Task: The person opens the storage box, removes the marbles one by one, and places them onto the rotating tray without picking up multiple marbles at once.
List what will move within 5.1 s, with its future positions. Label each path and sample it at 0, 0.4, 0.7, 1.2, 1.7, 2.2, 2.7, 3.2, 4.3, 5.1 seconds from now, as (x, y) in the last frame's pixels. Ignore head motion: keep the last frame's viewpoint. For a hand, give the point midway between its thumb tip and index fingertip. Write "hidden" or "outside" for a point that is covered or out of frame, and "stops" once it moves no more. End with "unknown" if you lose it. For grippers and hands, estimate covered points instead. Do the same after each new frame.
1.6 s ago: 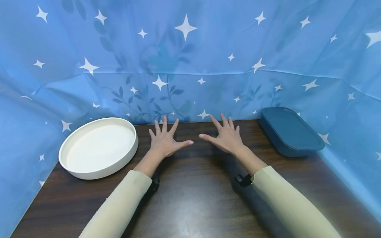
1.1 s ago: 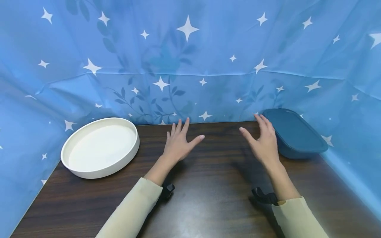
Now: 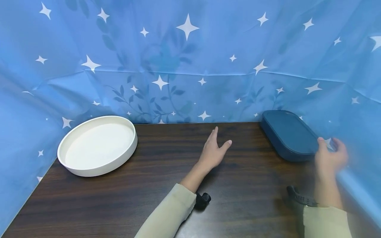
dark blue storage box: (289, 141) (289, 141) (290, 139) (280, 139) (260, 140) (249, 142) (244, 143) (231, 142) (200, 140) (194, 139)
dark blue box lid: (291, 132) (291, 132) (293, 131) (282, 131) (262, 132) (251, 134) (245, 135) (232, 133) (201, 133) (194, 134)
left hand: (226, 133) (235, 135) (242, 137) (241, 137) (245, 140) (242, 142) (234, 143) (221, 142) (186, 143) (180, 144)
right hand: (333, 138) (333, 147) (330, 149) (316, 147) (294, 145) (281, 146) (274, 145) (260, 144) (224, 146) (217, 146)

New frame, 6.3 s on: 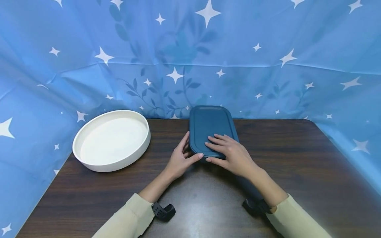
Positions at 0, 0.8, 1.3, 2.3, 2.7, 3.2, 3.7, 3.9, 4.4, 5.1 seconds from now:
dark blue box lid: (213, 130) (213, 130) (213, 131) (218, 123) (227, 123) (237, 125) (245, 125) (247, 125) (248, 126) (253, 130)
right hand: (210, 152) (209, 155) (210, 154) (223, 147) (236, 145) (251, 139) (263, 141) (266, 140) (268, 141) (278, 139)

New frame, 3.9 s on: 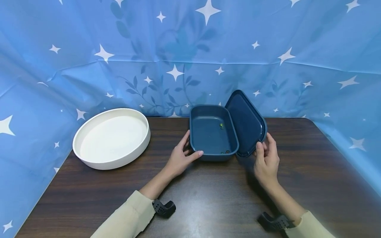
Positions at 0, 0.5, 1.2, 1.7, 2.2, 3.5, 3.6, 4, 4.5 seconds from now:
dark blue box lid: (246, 123) (248, 124) (252, 128) (253, 131) (253, 134) (255, 139) (256, 139) (261, 139) (269, 140)
right hand: (265, 138) (267, 138) (276, 136) (284, 137) (284, 141) (287, 148) (288, 148) (295, 149) (304, 150)

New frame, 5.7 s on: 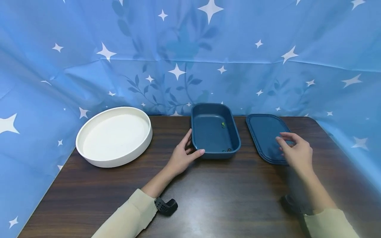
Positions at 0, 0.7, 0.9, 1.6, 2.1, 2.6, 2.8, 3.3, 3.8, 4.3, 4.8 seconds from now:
white round rotating tray: (114, 137) (114, 137) (114, 137) (114, 137) (114, 137) (114, 137) (114, 137) (114, 137) (118, 137) (134, 138) (140, 138)
left hand: (199, 139) (176, 135) (160, 129) (98, 120) (77, 133) (80, 139) (80, 139) (80, 139) (83, 140) (101, 136) (108, 135)
right hand: (283, 136) (242, 128) (241, 128) (241, 132) (238, 135) (234, 138) (231, 144) (235, 150) stops

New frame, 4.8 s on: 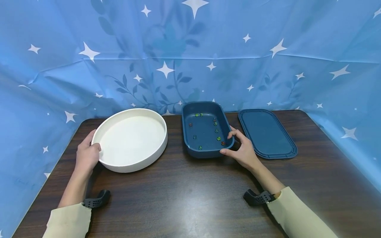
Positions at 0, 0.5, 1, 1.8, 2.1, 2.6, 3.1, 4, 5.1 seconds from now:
white round rotating tray: (130, 140) (136, 140) (141, 140) (142, 141) (142, 141) (146, 141) stops
left hand: (96, 139) (103, 138) (109, 137) (111, 136) (111, 136) (113, 136) (117, 135) stops
right hand: (228, 145) (228, 146) (228, 145) (227, 146) (226, 146) (226, 145) (226, 145) (228, 138) (220, 121)

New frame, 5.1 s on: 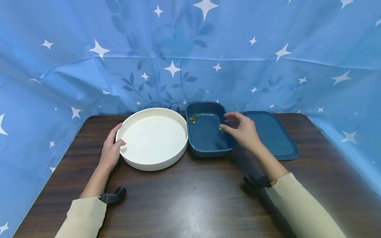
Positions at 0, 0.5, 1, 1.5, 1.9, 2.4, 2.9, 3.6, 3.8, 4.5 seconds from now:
yellow-green glass marble: (220, 128) (213, 131) (207, 133) (203, 134) (200, 136) (197, 132) (189, 125) (159, 121) (154, 126) (146, 135)
right hand: (225, 121) (212, 125) (211, 125) (205, 132) (203, 138) (201, 133) (192, 125) (164, 122) (158, 127) (152, 135)

